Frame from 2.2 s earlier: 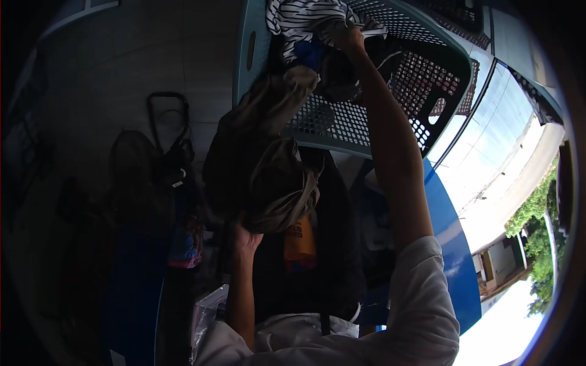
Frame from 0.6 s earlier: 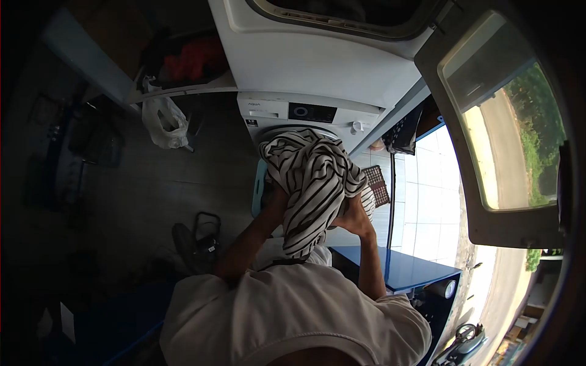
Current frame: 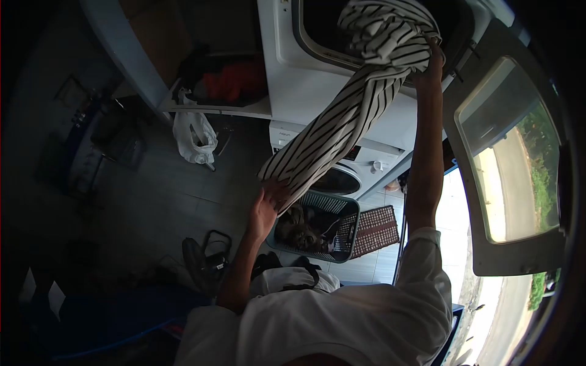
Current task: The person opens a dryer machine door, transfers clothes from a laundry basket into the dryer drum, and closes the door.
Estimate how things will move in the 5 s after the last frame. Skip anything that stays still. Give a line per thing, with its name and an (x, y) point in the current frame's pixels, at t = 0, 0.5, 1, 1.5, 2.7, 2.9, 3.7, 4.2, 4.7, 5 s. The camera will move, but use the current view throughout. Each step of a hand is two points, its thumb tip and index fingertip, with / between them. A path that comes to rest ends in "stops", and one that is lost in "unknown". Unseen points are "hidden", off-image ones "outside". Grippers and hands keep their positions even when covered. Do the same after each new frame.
black and white striped garment: (371, 78) (387, 66) (424, 40) hidden outside stops
olive brown garment: (299, 229) (299, 229) (299, 229) (288, 213) (303, 225) (314, 176) (371, 14) (354, 33) (360, 25) hidden
left hand: (261, 190)/(274, 178) (264, 240)/(265, 239) (259, 252)/(259, 252) (274, 261)/(276, 262) (302, 268)/(301, 254) (312, 237)/(315, 234) (309, 192)/(308, 189) (252, 265)/(254, 268) (255, 250)/(256, 251) (248, 263)/(250, 265)
right hand: (427, 40)/(416, 32) (363, 63)/(373, 61) (366, 7)/(364, 2) (295, 223)/(299, 219) (328, 230)/(329, 216) (346, 195)/(345, 170) (388, 34)/(402, 28) (386, 46)/(392, 51) (324, 37)/(333, 47) (329, 52)/(338, 49)

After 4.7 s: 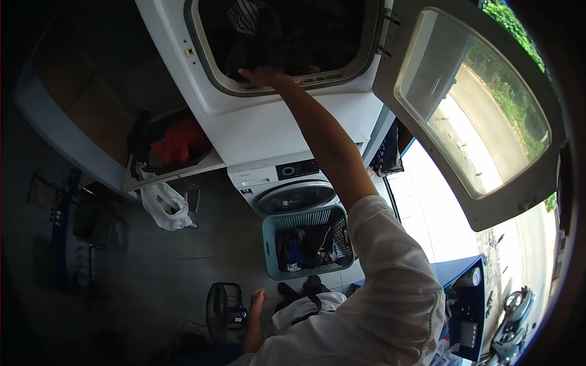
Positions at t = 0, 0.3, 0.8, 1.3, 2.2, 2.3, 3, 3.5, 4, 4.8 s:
olive brown garment: (270, 46) hidden hidden hidden hidden hidden (258, 59) (258, 59) hidden hidden
black garment: (317, 241) (317, 241) (317, 241) (312, 244) (277, 280) (281, 280) (295, 205) (297, 33) hidden hidden
dark gray garment: hidden hidden hidden (309, 243) (309, 243) (309, 243) (309, 243) (309, 243) (309, 243) (294, 262)
left hand: (261, 291)/(263, 291) (261, 304)/(263, 305) (281, 298)/(283, 298) (287, 294)/(290, 294) (280, 287)/(277, 288) (291, 285)/(284, 284) (269, 293)/(269, 295) (265, 299)/(266, 301) (276, 308)/(277, 308) (274, 281)/(282, 281)
right hand: (241, 73)/(254, 78) (250, 87)/(257, 80) (307, 271)/(308, 265) (307, 255)/(308, 251) (287, 268)/(290, 266) (286, 274)/(291, 279) (300, 196)/(290, 173) (308, 49)/(311, 42) (313, 273)/(311, 272) (295, 271)/(296, 269)

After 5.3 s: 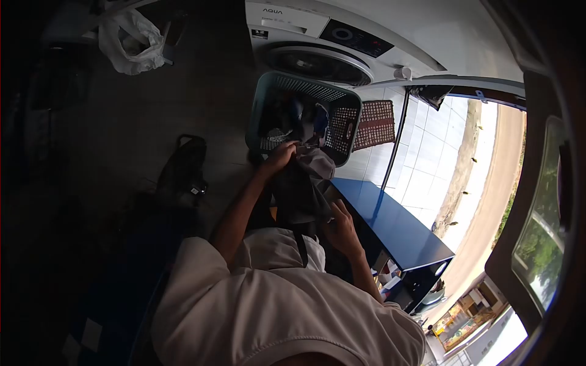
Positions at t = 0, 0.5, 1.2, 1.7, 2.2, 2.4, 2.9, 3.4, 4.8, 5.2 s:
dark gray garment: (304, 183) (258, 156) (314, 146) (361, 83) hidden hidden hidden hidden hidden hidden
navy blue garment: (320, 121) (320, 121) (320, 121) (320, 121) (320, 121) (320, 121) (289, 129) (286, 129) hidden hidden
left hand: (294, 146)/(300, 140) (249, 284)/(270, 285) (282, 183)/(289, 149) (314, 271)/(292, 152) (277, 188)/(274, 173) (266, 188)/(269, 181) (268, 184)/(271, 184) (263, 174)/(269, 176) (286, 185)/(290, 170) (277, 195)/(282, 195)
right hand: (324, 221)/(324, 204) (290, 182)/(287, 155) (338, 201)/(353, 170) (409, 157)/(404, 129) unknown

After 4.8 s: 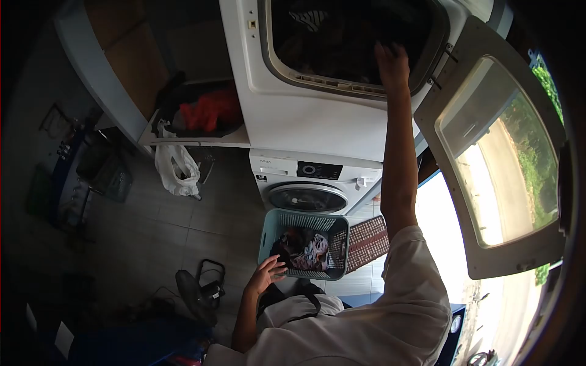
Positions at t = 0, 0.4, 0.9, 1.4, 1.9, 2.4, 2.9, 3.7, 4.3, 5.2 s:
gray bundle of clothes: (293, 242) (293, 242) (294, 243) (293, 242) (299, 268) (314, 257) (305, 208) (306, 43) hidden hidden
left hand: (273, 260)/(278, 256) (276, 286)/(280, 289) (282, 298)/(285, 301) (278, 283)/(283, 286) (295, 266)/(294, 264) (297, 293)/(308, 259) (286, 186)/(291, 181) (249, 242)/(245, 239) (254, 286)/(255, 285) (281, 294)/(284, 297)
right hand: (399, 45)/(391, 41) (311, 267)/(311, 263) (297, 246)/(306, 236) (304, 263)/(306, 259) (323, 291)/(318, 281) (321, 274)/(328, 221) (304, 222)/(306, 211) (291, 19)/(290, 18) (323, 75)/(317, 70) (311, 265)/(314, 257)

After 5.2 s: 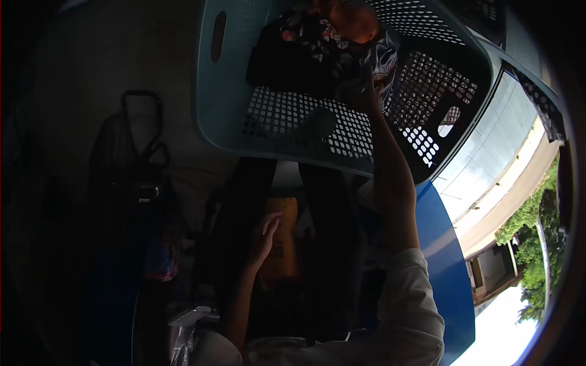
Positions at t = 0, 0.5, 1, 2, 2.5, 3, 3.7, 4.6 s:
orange and patterned clothes bundle: (348, 41) (333, 39) (326, 40) hidden hidden hidden hidden hidden
left hand: (273, 220)/(281, 217) (290, 216)/(293, 211) (276, 237)/(285, 233) unknown
right hand: (349, 96)/(360, 79) (336, 40)/(347, 23) (355, 78)/(360, 65) unknown

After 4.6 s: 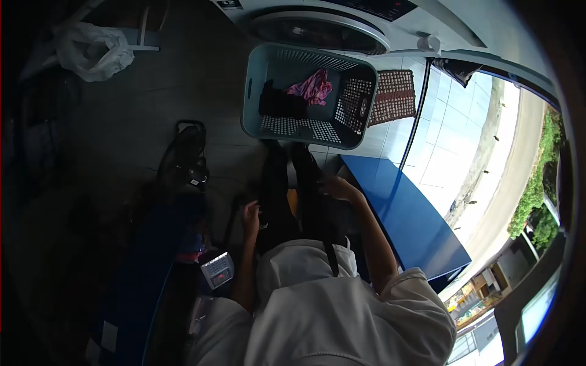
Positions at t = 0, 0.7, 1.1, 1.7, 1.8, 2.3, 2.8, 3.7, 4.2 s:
black and pink clothes bundle: (295, 96) (282, 100) (280, 116) (348, 243) (385, 286) hidden hidden hidden hidden
left hand: (256, 206)/(256, 201) (286, 182)/(284, 178) (276, 177)/(284, 177) (312, 199)/(324, 183) (341, 229)/(355, 206) outside/(472, 341) (181, 60)/(192, 52) (222, 144)/(225, 148) (281, 151)/(280, 149)
right hand: (321, 192)/(318, 180) (283, 110)/(291, 97) (294, 138)/(303, 122) (366, 255)/(394, 191) (381, 275)/(419, 194) (437, 159)/(431, 94) unknown

